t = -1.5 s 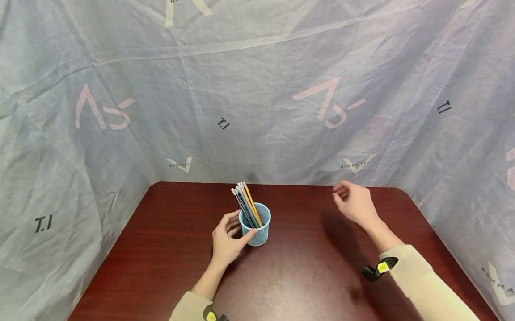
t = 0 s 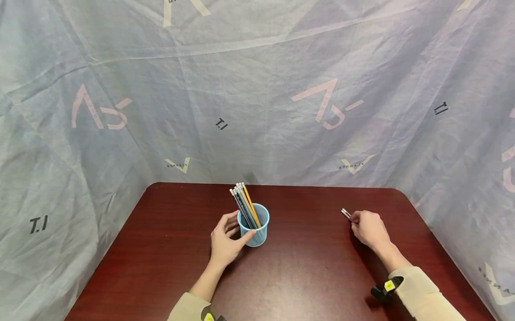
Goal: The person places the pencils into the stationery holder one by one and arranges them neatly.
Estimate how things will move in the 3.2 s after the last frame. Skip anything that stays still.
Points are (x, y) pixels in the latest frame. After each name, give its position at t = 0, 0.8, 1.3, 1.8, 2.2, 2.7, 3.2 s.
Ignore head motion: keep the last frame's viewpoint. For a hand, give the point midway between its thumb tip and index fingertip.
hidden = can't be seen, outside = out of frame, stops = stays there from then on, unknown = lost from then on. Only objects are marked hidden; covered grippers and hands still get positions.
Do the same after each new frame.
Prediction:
gray-green pencil: (366, 234) (362, 234) (355, 224) (329, 195) (309, 181) (289, 175) (265, 188)
right hand: (356, 222) (351, 224) (349, 213) (327, 181) (312, 168) (297, 164) (272, 176)

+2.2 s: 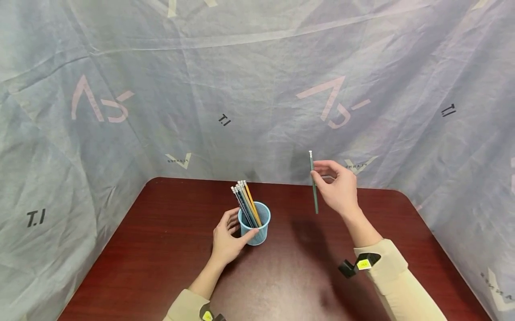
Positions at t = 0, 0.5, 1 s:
gray-green pencil: (314, 182) (293, 174) (269, 187)
right hand: (315, 168) (301, 164) (274, 175)

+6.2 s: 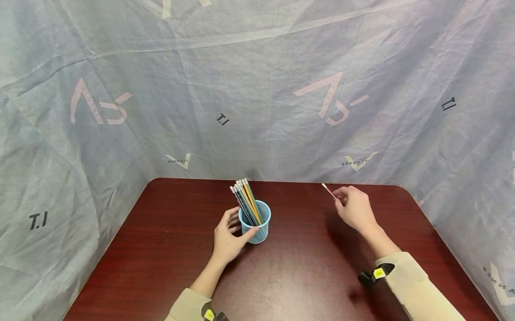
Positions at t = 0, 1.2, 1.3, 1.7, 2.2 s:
red pencil: (344, 208) (258, 193) (257, 194) (256, 200) (253, 203)
right hand: (338, 197) (259, 181) (257, 184) (256, 189) (254, 195)

